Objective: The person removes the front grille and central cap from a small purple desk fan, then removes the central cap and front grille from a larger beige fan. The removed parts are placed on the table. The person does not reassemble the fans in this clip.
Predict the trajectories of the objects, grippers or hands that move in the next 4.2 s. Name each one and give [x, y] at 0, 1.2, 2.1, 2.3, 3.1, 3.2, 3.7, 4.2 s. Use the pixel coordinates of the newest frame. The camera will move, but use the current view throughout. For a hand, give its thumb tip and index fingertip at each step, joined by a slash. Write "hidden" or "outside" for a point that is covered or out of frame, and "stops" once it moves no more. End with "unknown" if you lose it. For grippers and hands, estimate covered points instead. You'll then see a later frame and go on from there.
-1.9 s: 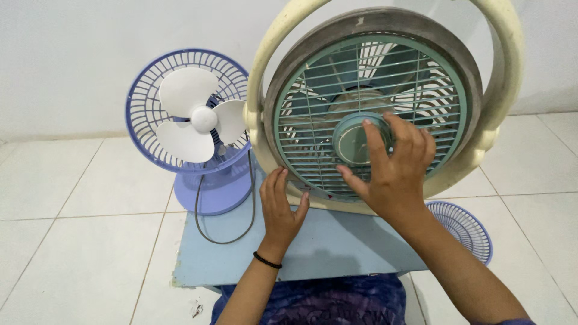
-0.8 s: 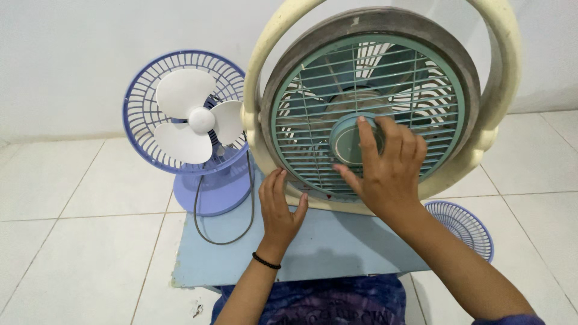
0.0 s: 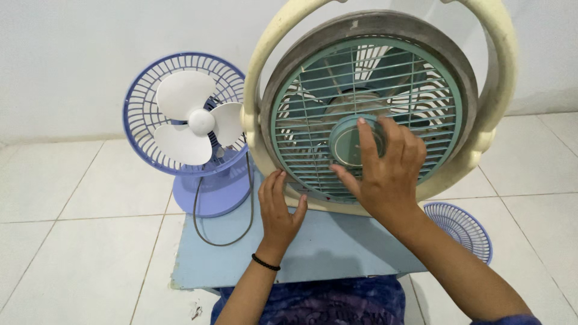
left hand: [305, 196]/[284, 172] [313, 184]/[297, 165] [380, 166]/[358, 122] [372, 171]/[344, 128] [373, 169]/[370, 126] [366, 166]/[356, 126] [367, 176]/[378, 131] [373, 170]/[372, 126]
right hand: [333, 169]/[359, 124] [440, 153]/[483, 137] [447, 142]/[493, 124] stops

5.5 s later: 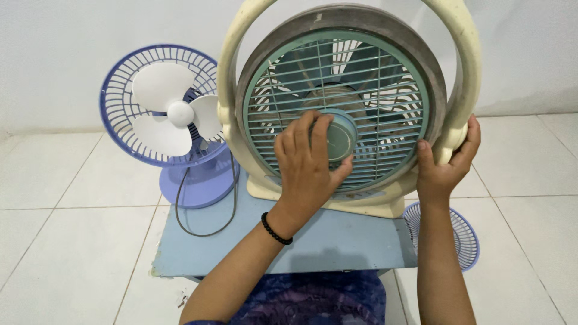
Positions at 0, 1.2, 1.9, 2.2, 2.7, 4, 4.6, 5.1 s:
round green fan cap with blue underside: [330, 139] [332, 140] [333, 140] [332, 140] [331, 141] [333, 164] [333, 196] [348, 227]
left hand: [349, 158]/[328, 117] [344, 160]/[332, 116] [331, 155]/[357, 126] [332, 166]/[346, 124] [350, 161]/[321, 117] [343, 188]/[317, 141] [337, 231]/[323, 172] [344, 242]/[351, 210]
right hand: [421, 140]/[468, 121] [419, 140]/[467, 121] [420, 142]/[467, 122] [421, 142]/[468, 121] [420, 142]/[467, 121] [421, 143]/[470, 123] [411, 204]/[427, 188] [366, 225]/[365, 209]

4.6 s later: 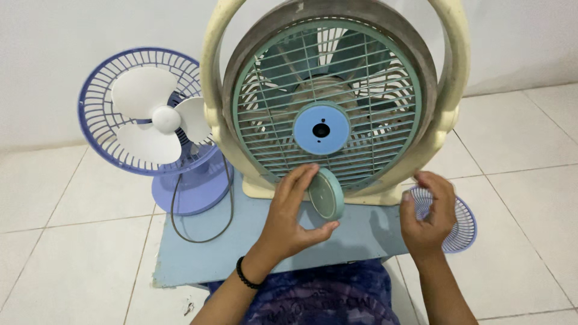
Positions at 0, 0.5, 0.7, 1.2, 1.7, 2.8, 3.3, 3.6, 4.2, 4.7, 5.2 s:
round green fan cap with blue underside: [326, 194] [349, 223] [350, 226] [320, 226] [316, 230] [318, 236] stops
left hand: [334, 226]/[315, 168] [342, 237]/[347, 204] [325, 227]/[326, 194] [273, 208]/[269, 186] [271, 204]/[267, 184] [309, 146]/[335, 104] [324, 159]/[319, 105] [336, 157]/[304, 108] [336, 166]/[341, 116] [315, 156]/[336, 113] [339, 155]/[309, 108]
right hand: [407, 192]/[422, 175] [364, 217]/[361, 202] [360, 212]/[359, 204] [335, 221]/[338, 219] [330, 221]/[335, 221] [440, 94]/[439, 95] stops

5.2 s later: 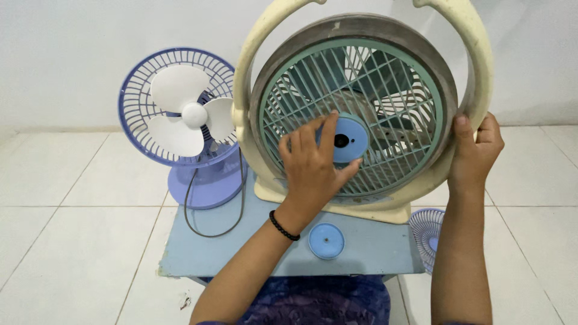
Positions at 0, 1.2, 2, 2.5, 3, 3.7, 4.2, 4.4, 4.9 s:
left hand: [357, 163]/[335, 115] [347, 155]/[372, 124] [365, 155]/[342, 113] [366, 165]/[346, 118] [338, 157]/[362, 119] [360, 158]/[347, 115] [364, 148]/[319, 119] [369, 158]/[325, 121] [346, 163]/[355, 114]

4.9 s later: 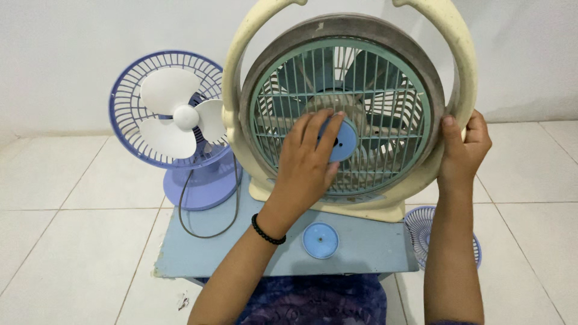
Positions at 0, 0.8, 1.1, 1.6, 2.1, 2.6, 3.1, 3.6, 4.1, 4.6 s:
left hand: [335, 164]/[341, 115] [355, 154]/[317, 116] [353, 166]/[336, 118] [330, 163]/[352, 121] [336, 166]/[345, 117] [355, 159]/[322, 116] [329, 153]/[359, 123] [320, 156]/[349, 121] [339, 169]/[331, 119] [350, 164]/[316, 119]

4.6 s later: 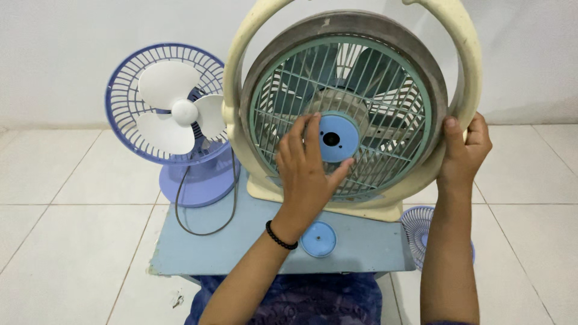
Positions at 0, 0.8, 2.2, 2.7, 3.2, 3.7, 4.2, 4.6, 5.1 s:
left hand: [350, 162]/[317, 116] [335, 165]/[348, 120] [355, 164]/[350, 118] [329, 157]/[356, 120] [348, 157]/[337, 115] [336, 169]/[348, 118] [331, 160]/[342, 115] [346, 160]/[325, 115] [358, 159]/[318, 110]

